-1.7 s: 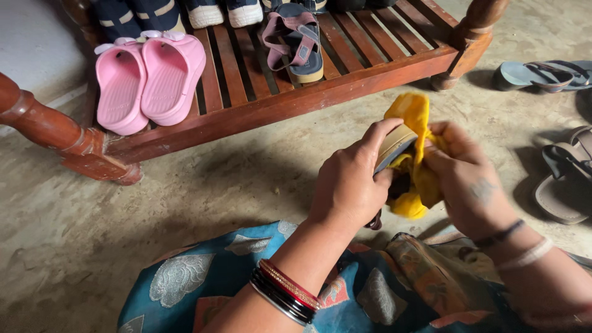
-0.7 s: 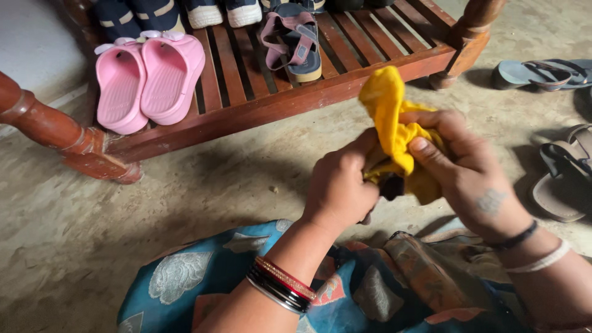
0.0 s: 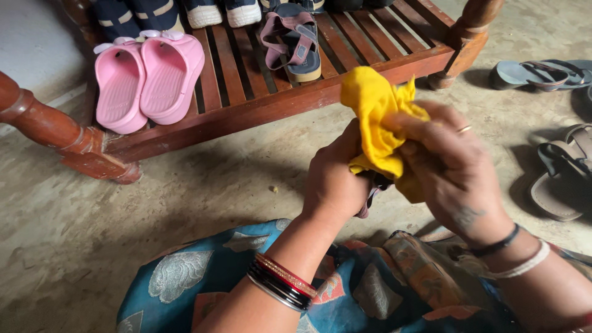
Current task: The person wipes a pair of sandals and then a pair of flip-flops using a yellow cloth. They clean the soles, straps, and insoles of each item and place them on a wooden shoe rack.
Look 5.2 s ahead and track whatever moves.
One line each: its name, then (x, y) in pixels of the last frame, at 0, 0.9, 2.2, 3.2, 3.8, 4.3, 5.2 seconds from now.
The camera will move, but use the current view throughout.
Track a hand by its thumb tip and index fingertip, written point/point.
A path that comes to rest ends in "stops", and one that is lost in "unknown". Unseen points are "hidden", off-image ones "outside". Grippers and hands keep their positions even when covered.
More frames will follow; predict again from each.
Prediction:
mauve-strapped sandal: (372, 183) (371, 157) (365, 196) (371, 168) (381, 156) (398, 157) (392, 156)
yellow cloth: (384, 130) (401, 158) (384, 154) (392, 144) (394, 169) (413, 184) (422, 184)
left hand: (373, 166)/(373, 136) (373, 161)/(380, 111) (376, 180)/(383, 158) (396, 161)/(392, 126) (402, 167)/(390, 133) (388, 176)/(399, 133) (391, 172)/(392, 132)
right hand: (400, 151)/(392, 122) (411, 157)/(399, 145) (404, 172)/(400, 122) (392, 166)/(380, 130) (416, 167)/(408, 114) (423, 145)/(395, 149) (398, 182)/(391, 155)

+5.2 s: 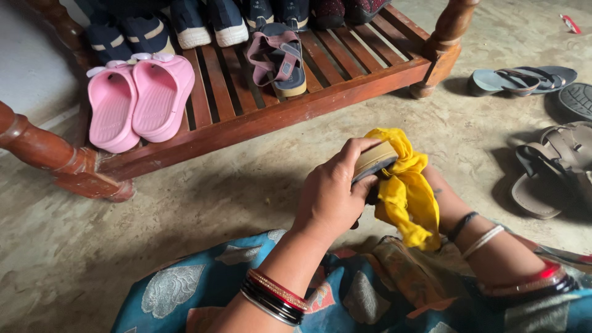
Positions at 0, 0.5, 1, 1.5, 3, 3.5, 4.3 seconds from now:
mauve-strapped sandal: (375, 165) (353, 172) (353, 184) (364, 193) hidden hidden (351, 165)
yellow cloth: (407, 190) (369, 177) (370, 179) (369, 175) (361, 170) (361, 169) (420, 174)
left hand: (375, 180)/(373, 142) (361, 170)/(362, 145) (353, 157)/(356, 152) (371, 183)/(372, 161) (371, 187)/(364, 161) (366, 185)/(360, 155) (349, 158)/(339, 149)
right hand: (384, 189)/(376, 163) (372, 165)/(366, 131) (385, 173)/(384, 137) (385, 175)/(370, 138) (373, 179)/(360, 146) (377, 185)/(366, 139) (447, 138)/(427, 128)

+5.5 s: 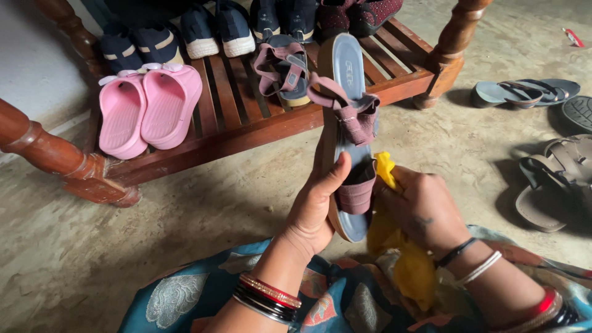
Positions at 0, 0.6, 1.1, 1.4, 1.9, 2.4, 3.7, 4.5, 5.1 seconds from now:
mauve-strapped sandal: (350, 139) (384, 144) (363, 148) (342, 145) (354, 124) (349, 112) (359, 122) (410, 157) (453, 158)
yellow cloth: (396, 231) (398, 225) (418, 217) (440, 159) (374, 181) (350, 200) (372, 180) (452, 198) (545, 136)
left hand: (346, 154)/(350, 127) (349, 151)/(355, 130) (347, 159)/(362, 143) (347, 170)/(340, 140) (340, 157)/(372, 150) (313, 146)/(356, 137) (340, 142)/(371, 140) (351, 159)/(357, 179) (441, 262)/(410, 193)
right hand: (379, 187)/(382, 182) (363, 197)/(361, 195) (397, 162)/(392, 144) (427, 139)/(435, 123) (358, 180)/(363, 144) (342, 212)/(345, 162) (344, 217)/(373, 128) (445, 164)/(456, 131) (591, 75)/(542, 65)

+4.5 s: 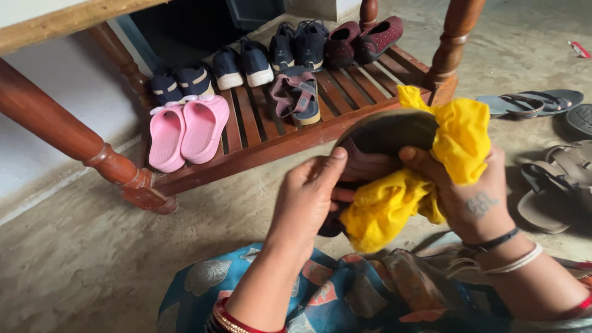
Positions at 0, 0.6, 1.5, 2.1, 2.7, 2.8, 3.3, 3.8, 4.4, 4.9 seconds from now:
mauve-strapped sandal: (384, 153) (406, 150) (345, 145) (303, 131) (309, 142) (307, 144) (287, 128) (279, 110) (271, 104) (263, 103)
mauve-strapped sandal: (299, 95) (299, 95) (299, 95) (299, 95) (299, 95) (299, 95) (299, 95) (307, 93) (314, 86) (289, 92)
yellow cloth: (416, 180) (473, 133) (431, 126) (343, 214) (372, 187) (361, 199) stops
left hand: (340, 154)/(348, 171) (392, 213)/(379, 175) (332, 182)/(330, 141) (300, 166)/(291, 143) (289, 161)/(295, 150) (282, 155)/(296, 149) (306, 153)/(272, 138) (287, 129)/(266, 120) (292, 118)/(255, 109) (291, 126)/(247, 109)
right hand: (409, 156)/(416, 132) (510, 88)/(479, 83) (424, 118)/(423, 98) (318, 234)/(312, 198) (365, 214)/(360, 162) (343, 213)/(338, 158) (301, 171)/(290, 153) (324, 133)/(315, 120) (313, 126)/(317, 93) (300, 131)/(296, 101)

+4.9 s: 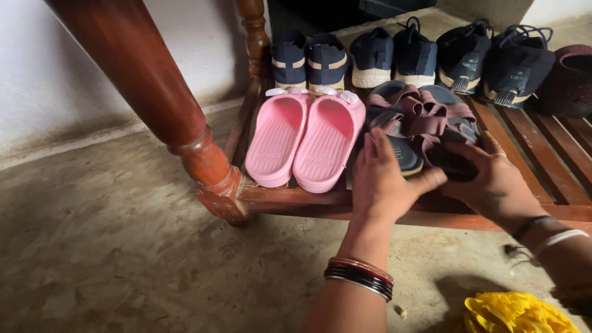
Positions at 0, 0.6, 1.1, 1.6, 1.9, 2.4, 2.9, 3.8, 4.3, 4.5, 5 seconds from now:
mauve-strapped sandal: (393, 128) (389, 123) (382, 117) (382, 119) (380, 120) (378, 117) stops
mauve-strapped sandal: (450, 130) (444, 124) (431, 122) (432, 123) (428, 123) (424, 123) (427, 121) (408, 137) (408, 137) (408, 137) (424, 125)
left hand: (433, 177)/(373, 131) (409, 176)/(381, 120) (400, 168)/(382, 142) (401, 166)/(384, 143) (397, 166)/(381, 142) (404, 166)/(379, 138) (383, 166)/(348, 130) (346, 165)/(299, 154) (326, 149)/(276, 140) (325, 150)/(277, 140) (449, 186)/(422, 155)
right hand: (440, 186)/(448, 143) (425, 179)/(437, 149) (427, 181)/(440, 160) (420, 175)/(437, 135) (415, 173)/(427, 143) (406, 176)/(440, 125) (406, 173)/(426, 144) (336, 211)/(327, 155) (335, 209)/(325, 154) (336, 208)/(330, 151) (432, 189)/(440, 150)

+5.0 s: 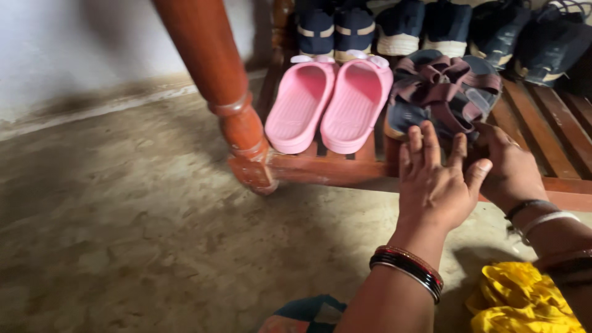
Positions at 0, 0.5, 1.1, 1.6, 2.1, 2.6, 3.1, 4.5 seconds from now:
mauve-strapped sandal: (467, 97) (471, 94) (460, 108) stops
left hand: (491, 159)/(463, 127) (442, 160)/(423, 119) (557, 134)/(526, 115) unknown
right hand: (466, 165)/(478, 126) (449, 142)/(481, 110) (534, 159)/(526, 129) unknown

